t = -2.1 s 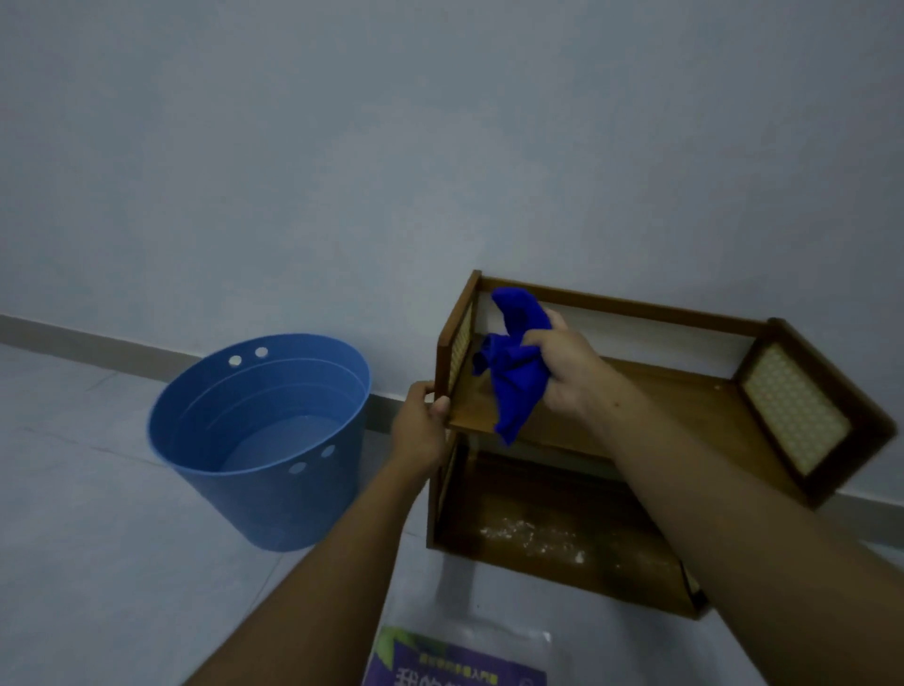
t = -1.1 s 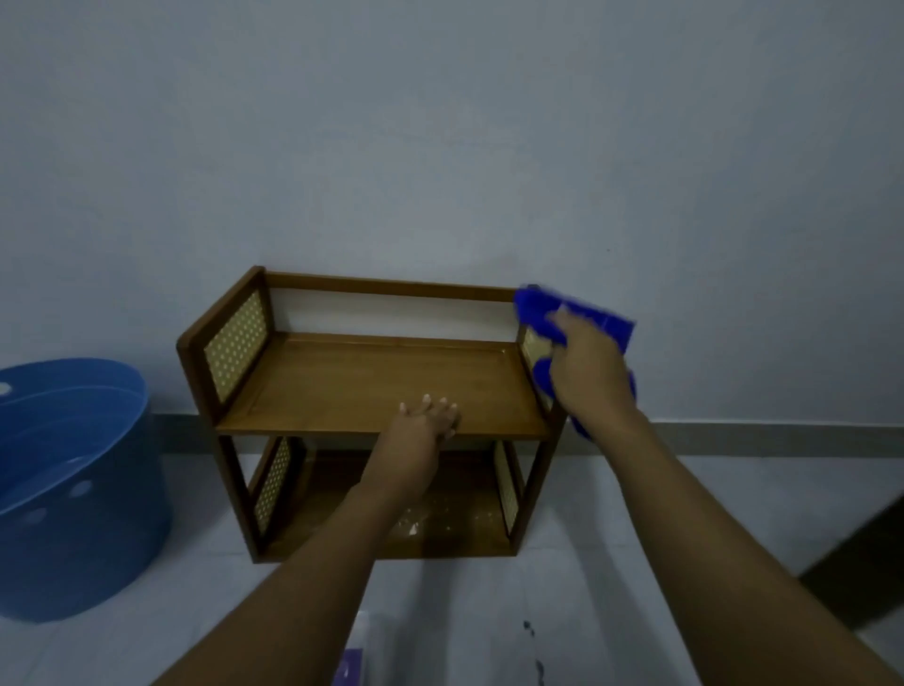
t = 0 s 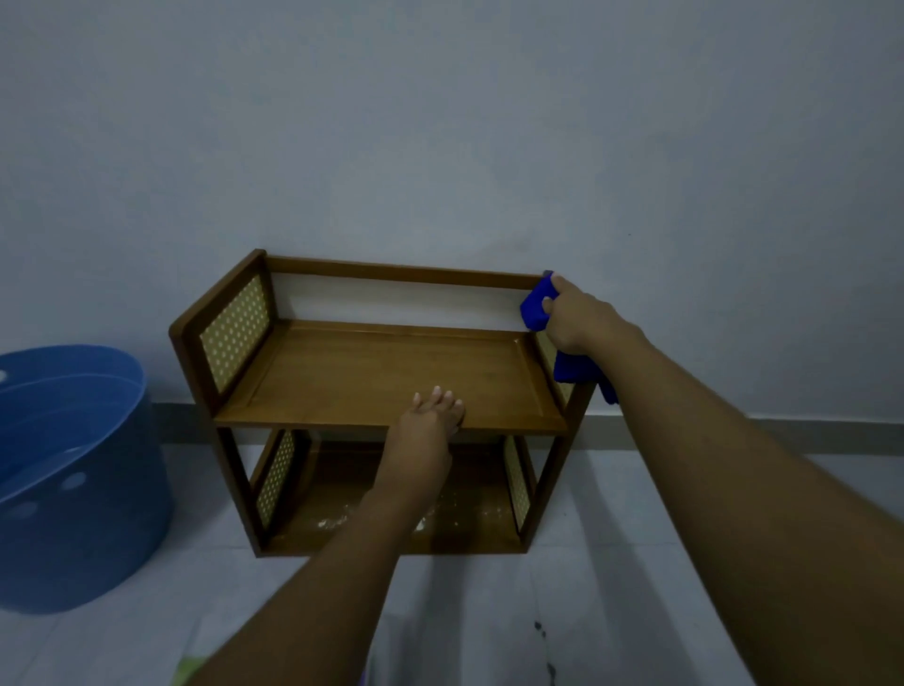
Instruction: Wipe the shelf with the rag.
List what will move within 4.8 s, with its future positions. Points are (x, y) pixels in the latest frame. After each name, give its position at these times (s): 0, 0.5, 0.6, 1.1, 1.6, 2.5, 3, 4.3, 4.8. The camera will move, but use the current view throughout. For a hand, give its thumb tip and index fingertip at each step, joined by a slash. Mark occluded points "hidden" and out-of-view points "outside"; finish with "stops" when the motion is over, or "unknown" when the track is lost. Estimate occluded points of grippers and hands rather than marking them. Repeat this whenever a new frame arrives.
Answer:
blue rag: (562, 339) (571, 368) (590, 413) (498, 618) (482, 530) (476, 505) (436, 517) (400, 525) (429, 520)
left hand: (435, 445)/(461, 387) (433, 447)/(460, 385) (427, 458)/(454, 384) (264, 584)/(256, 548) (273, 515)/(240, 506) (256, 531)/(240, 502) (261, 526)/(236, 502) (257, 515)/(234, 497) (259, 513)/(239, 497)
right hand: (557, 338)/(557, 285) (593, 375)/(603, 333) (616, 401)/(636, 365) (536, 579)/(539, 579) (473, 498)/(508, 479) (456, 519)/(467, 484) (421, 545)/(423, 509) (386, 540)/(389, 505) (405, 527)/(437, 490)

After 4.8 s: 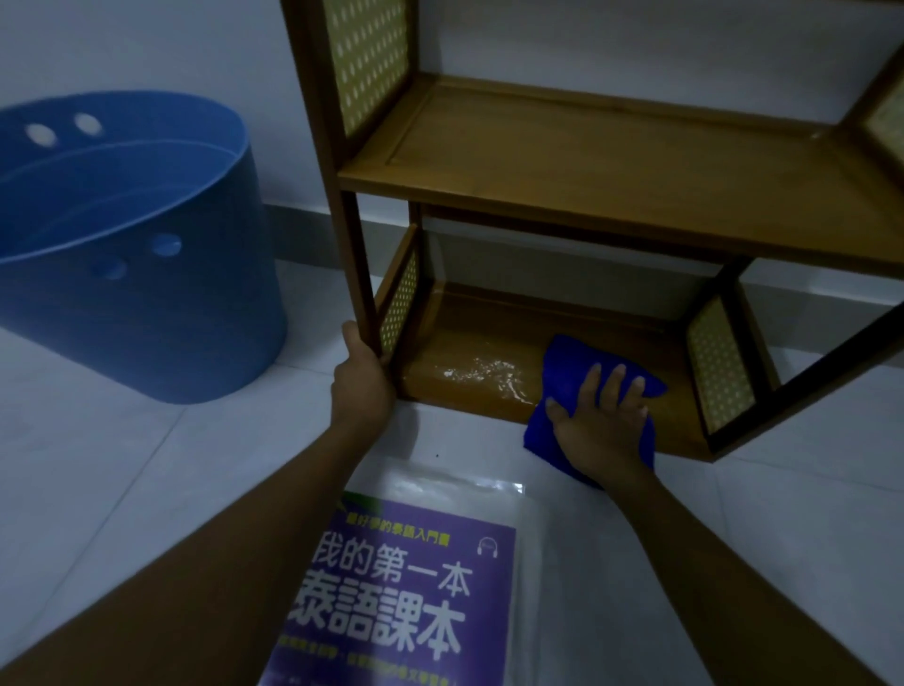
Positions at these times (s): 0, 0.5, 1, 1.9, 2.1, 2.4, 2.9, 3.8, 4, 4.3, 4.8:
blue rag: (582, 396) (480, 369) (543, 381) (499, 399) (565, 410) (558, 406) (444, 376) (442, 394) (451, 394) (482, 398) (460, 378)
left hand: (383, 343)/(359, 321) (387, 343)/(362, 320) (387, 344)/(370, 320) (390, 348)/(375, 316) (391, 349)/(374, 314) (392, 349)/(371, 315) (389, 356)/(376, 316) (371, 347)/(382, 322) stops
right hand: (551, 398)/(596, 363) (452, 384)/(464, 342) (511, 385)/(527, 350) (495, 420)/(484, 399) (561, 439)/(563, 414) (536, 407)/(548, 389) (420, 374)/(432, 344) (420, 390)/(417, 359) (435, 396)/(430, 359) (462, 414)/(449, 361) (409, 402)/(420, 341)

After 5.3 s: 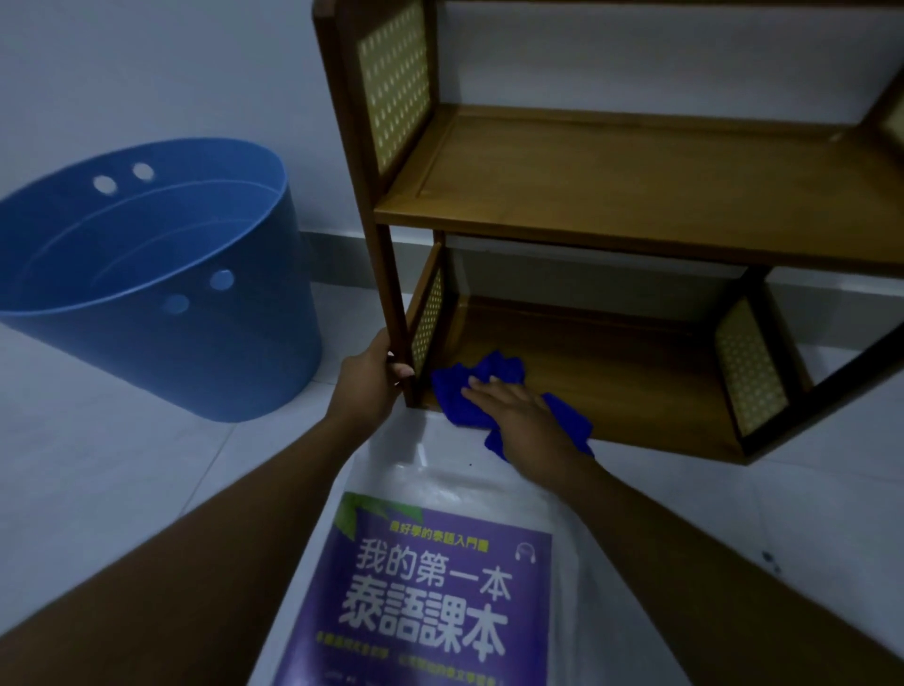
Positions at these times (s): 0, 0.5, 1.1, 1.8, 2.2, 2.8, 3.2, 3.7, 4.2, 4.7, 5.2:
blue rag: (494, 402) (656, 423) (673, 431) (504, 386) (428, 352) (435, 362) (619, 405) (742, 339) (730, 331) (852, 437) outside
left hand: (402, 364)/(408, 334) (398, 365)/(404, 328) (387, 359)/(399, 331) (389, 363)/(404, 351) (389, 365)/(401, 356) (392, 357)/(402, 353) (419, 391)/(404, 346) (588, 453)/(591, 409) (579, 447)/(585, 407) (576, 446)/(586, 406) (569, 446)/(582, 410)
right hand: (510, 427)/(470, 380) (625, 436)/(635, 386) (629, 455)/(675, 416) (507, 353)/(497, 339) (430, 336)/(397, 304) (449, 344)/(435, 310) (628, 394)/(639, 374) (751, 375)/(745, 343) (734, 353)/(765, 323) (792, 465)/(763, 401) (816, 411)/(774, 347)

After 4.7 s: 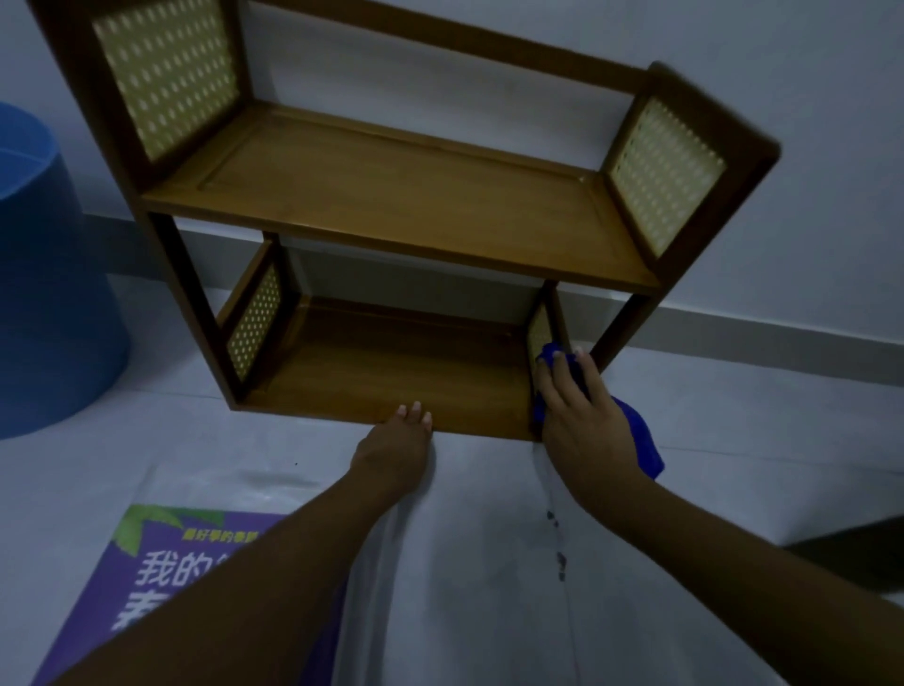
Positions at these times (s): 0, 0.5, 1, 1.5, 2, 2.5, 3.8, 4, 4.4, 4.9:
blue rag: (610, 413) (639, 394) (651, 378) (558, 437) (544, 421) (512, 365) hidden hidden hidden outside
left hand: (413, 439)/(425, 402) (407, 439)/(423, 405) (407, 439)/(419, 405) (420, 440)/(423, 413) (442, 351)/(471, 350) unknown
right hand: (573, 438)/(555, 388) (586, 393)/(560, 343) (617, 384)/(565, 344) (554, 431)/(541, 393) (530, 392)/(528, 355) (566, 188)/(520, 167) unknown

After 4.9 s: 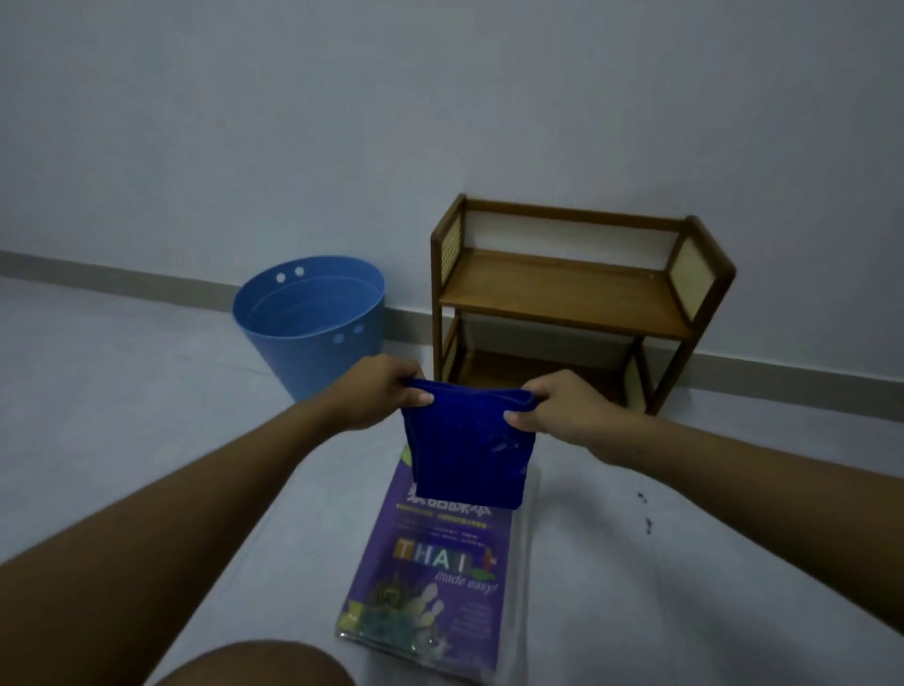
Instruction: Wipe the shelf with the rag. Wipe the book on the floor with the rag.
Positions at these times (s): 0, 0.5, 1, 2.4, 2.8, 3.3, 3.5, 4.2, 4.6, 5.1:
blue rag: (469, 444) (445, 537) (445, 536) (459, 465) (454, 511) (421, 504) (420, 516) (408, 604) (426, 610) (454, 484)
left hand: (432, 391)/(422, 398) (415, 469)/(401, 470) (396, 547)/(396, 538) (362, 528)/(367, 515) (377, 535)/(378, 508) (374, 536)/(384, 518) (371, 539)/(382, 526) (371, 533)/(384, 517) (384, 542)/(381, 515) (383, 538)/(380, 510)
right hand: (507, 413)/(502, 416) (486, 481)/(483, 481) (499, 546)/(481, 524) (463, 456)/(468, 450) (442, 497)/(467, 462) (408, 511)/(406, 476) (416, 519)/(397, 488) (392, 632)/(374, 585) (422, 625)/(406, 577) (426, 481)/(446, 445)

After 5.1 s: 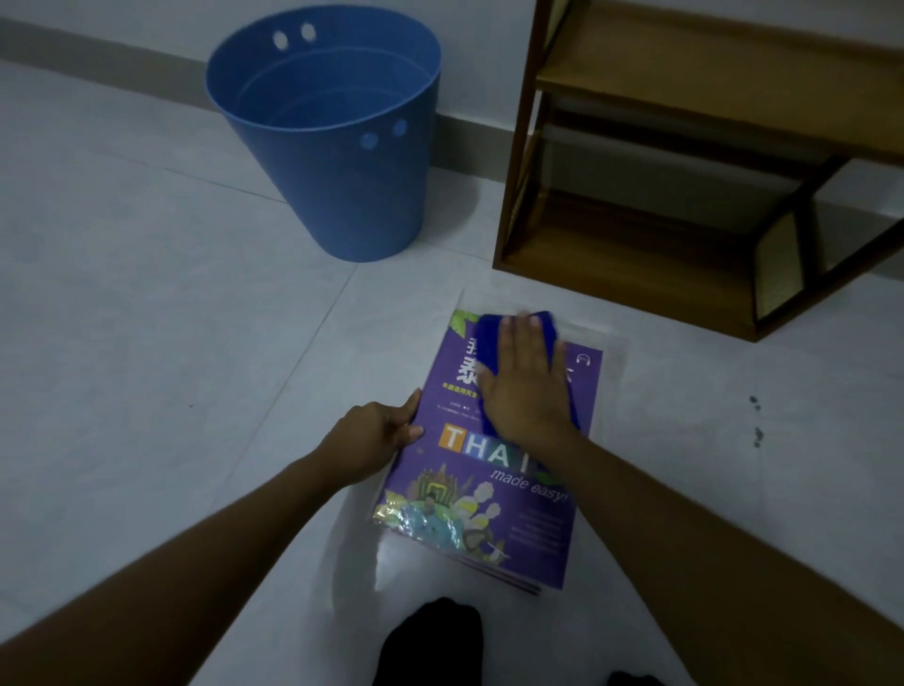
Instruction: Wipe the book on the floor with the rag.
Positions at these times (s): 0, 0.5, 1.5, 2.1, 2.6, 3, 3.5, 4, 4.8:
blue rag: (520, 368) (545, 370) (556, 402) (706, 271) outside hidden hidden outside hidden
purple Thai textbook in plastic sleeve: (492, 441) (492, 441) (501, 436) (612, 377) outside outside outside outside hidden
left hand: (429, 427)/(423, 388) (422, 425)/(421, 386) (470, 427)/(428, 412) (637, 317)/(601, 287) outside outside outside unknown
right hand: (484, 361)/(512, 318) (527, 361)/(543, 319) (539, 406)/(562, 355) (760, 188)/(710, 202) outside unknown

